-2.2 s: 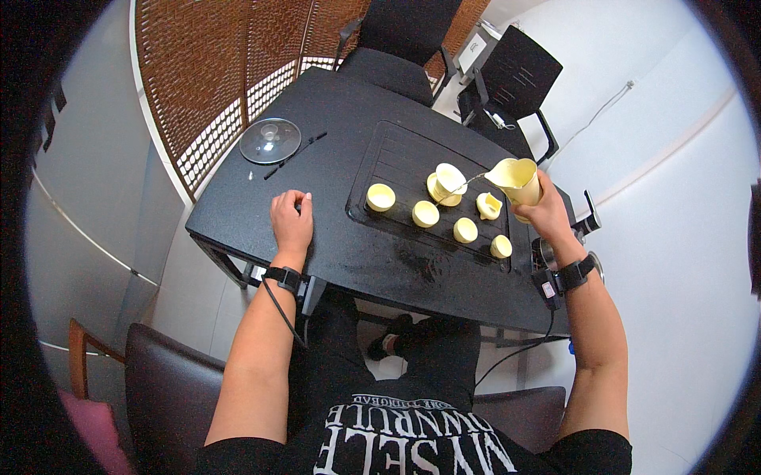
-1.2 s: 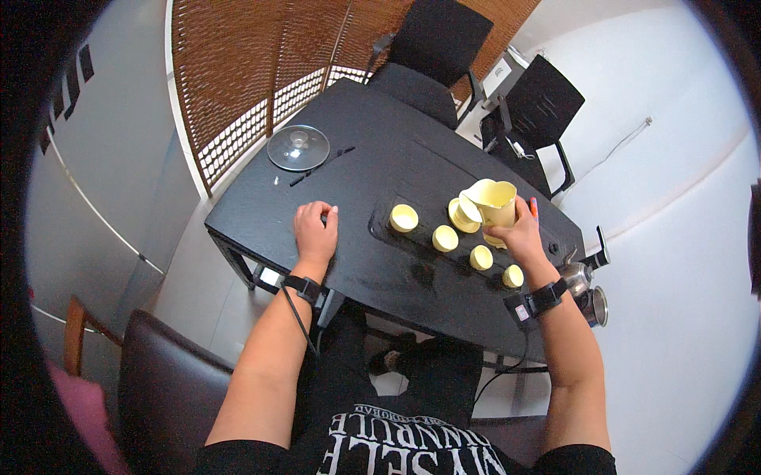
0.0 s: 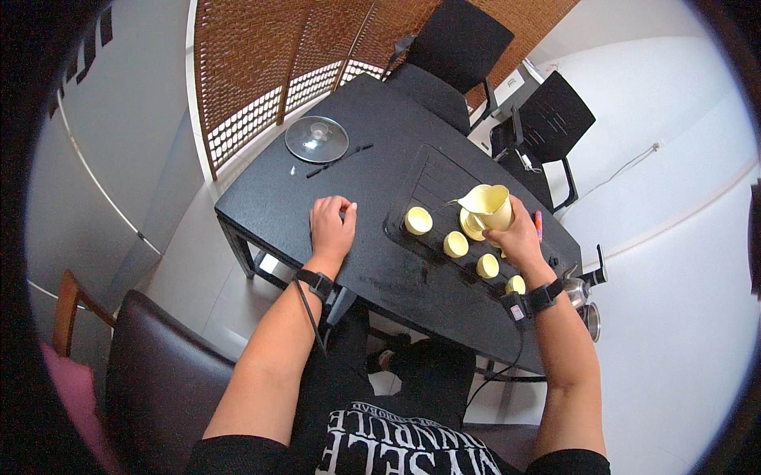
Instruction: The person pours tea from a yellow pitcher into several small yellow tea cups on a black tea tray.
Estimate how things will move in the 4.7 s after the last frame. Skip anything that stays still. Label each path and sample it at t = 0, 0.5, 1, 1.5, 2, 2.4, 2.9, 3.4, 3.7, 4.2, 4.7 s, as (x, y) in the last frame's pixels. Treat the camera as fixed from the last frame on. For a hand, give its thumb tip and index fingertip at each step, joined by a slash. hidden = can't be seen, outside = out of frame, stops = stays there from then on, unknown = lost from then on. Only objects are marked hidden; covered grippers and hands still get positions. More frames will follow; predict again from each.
yellow tea pitcher: (490, 208) (501, 207) (503, 206) (499, 205) (494, 205) (488, 210) (486, 268) (462, 291) (458, 289) (464, 294) (466, 294)
left hand: (353, 206)/(347, 210) (352, 205)/(346, 210) (353, 205)/(347, 210) (352, 207)/(346, 209) (352, 206)/(345, 209) (350, 206)/(345, 209) (342, 205)/(336, 206) (329, 200)/(322, 199) (324, 195)/(313, 191) (365, 179)/(356, 173) (397, 227)/(383, 190)
right hand: (488, 235)/(501, 197) (499, 233)/(513, 195) (502, 231)/(515, 194) (498, 233)/(512, 196) (494, 233)/(507, 193) (479, 234)/(496, 204) (464, 284)/(489, 253) (437, 305)/(462, 278) (432, 303)/(457, 276) (439, 311)/(463, 279) (534, 331)/(534, 325)

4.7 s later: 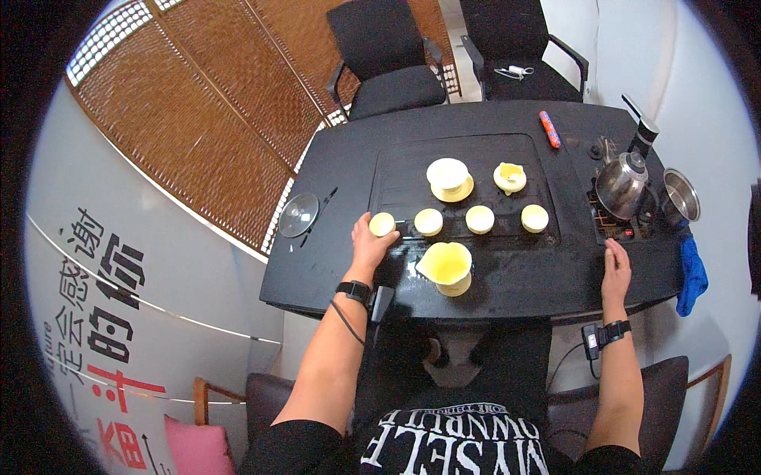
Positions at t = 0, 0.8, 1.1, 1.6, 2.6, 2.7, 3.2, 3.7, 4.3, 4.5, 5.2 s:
small yellow tea cup: (382, 226) (377, 220) (380, 214) (416, 223) (469, 236) (469, 237) (467, 236) stops
left hand: (396, 234)/(368, 214) (383, 226)/(362, 211) (384, 224)/(366, 200) (410, 240)/(392, 197) (449, 255)/(430, 197) (449, 256)/(430, 198) (446, 255)/(427, 198) stops
right hand: (609, 250)/(607, 242) (605, 248)/(602, 249) (606, 246)/(602, 254) (606, 245)/(603, 261) stops

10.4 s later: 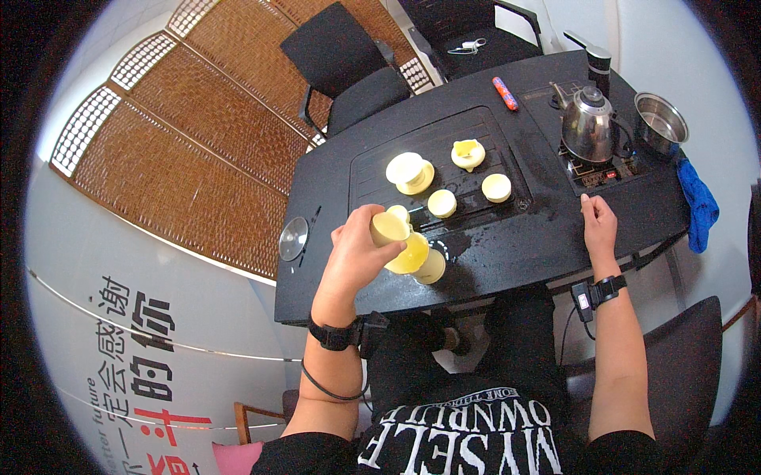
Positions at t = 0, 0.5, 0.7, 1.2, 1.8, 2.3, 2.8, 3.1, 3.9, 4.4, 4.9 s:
small yellow tea cup: (388, 229) (388, 231) (388, 231) (386, 233) (391, 238) (354, 229) (363, 231) (356, 231) (356, 231) hidden hidden
small yellow tea cup: (398, 214) (398, 214) (398, 214) (398, 214) (398, 214) (398, 214) (398, 214) (398, 214) (401, 219) (375, 209) (368, 229)
left hand: (402, 245)/(382, 213) (399, 245)/(379, 209) (398, 246)/(380, 211) (392, 252)/(387, 213) (390, 258)/(398, 219) (369, 236)/(350, 219) (378, 240)/(359, 221) (375, 226)/(348, 207) (411, 229)/(394, 212) (388, 220)/(373, 200) (383, 243)/(366, 213)

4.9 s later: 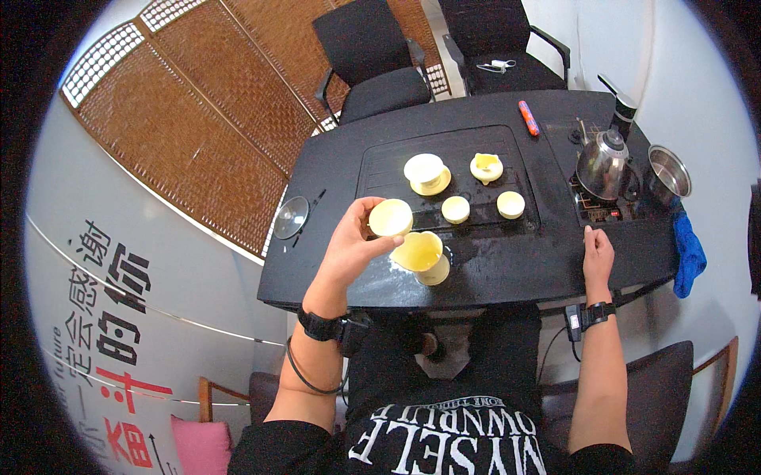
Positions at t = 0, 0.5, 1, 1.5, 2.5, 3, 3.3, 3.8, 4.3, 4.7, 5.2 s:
small yellow tea cup: (390, 220) (399, 226) (404, 225) (404, 226) (407, 224) (408, 225) (408, 226) (407, 226) stops
left hand: (401, 237)/(385, 203) (410, 247)/(395, 211) (415, 243)/(399, 211) (414, 247)/(397, 213) (414, 245)/(397, 212) (416, 244)/(398, 212) (413, 244)/(396, 210) (411, 244)/(394, 211) (412, 241)/(395, 208) (414, 239)/(396, 206) (418, 236)/(398, 206)

